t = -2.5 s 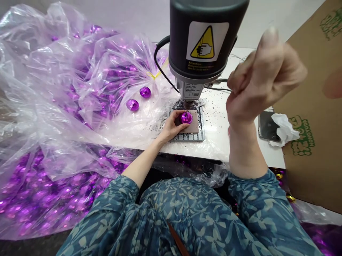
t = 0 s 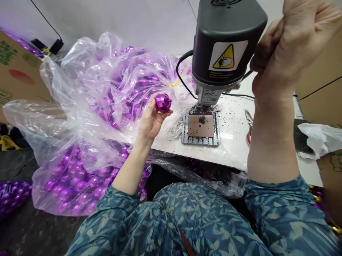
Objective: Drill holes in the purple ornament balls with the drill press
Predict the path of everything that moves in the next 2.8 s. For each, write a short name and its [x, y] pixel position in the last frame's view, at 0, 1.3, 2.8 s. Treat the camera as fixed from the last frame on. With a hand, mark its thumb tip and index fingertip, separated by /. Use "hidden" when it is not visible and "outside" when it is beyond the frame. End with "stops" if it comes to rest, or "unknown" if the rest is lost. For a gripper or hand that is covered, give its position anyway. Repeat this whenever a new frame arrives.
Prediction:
shiny purple ornament ball: [163, 102] [201, 123] [201, 123]
drill press metal feed lever: [246, 75] [244, 79] [238, 95]
left hand: [155, 97]/[159, 97] [204, 130]/[200, 118] [204, 129]/[199, 118]
right hand: outside/[283, 32] outside/[293, 29] [250, 105]/[249, 121]

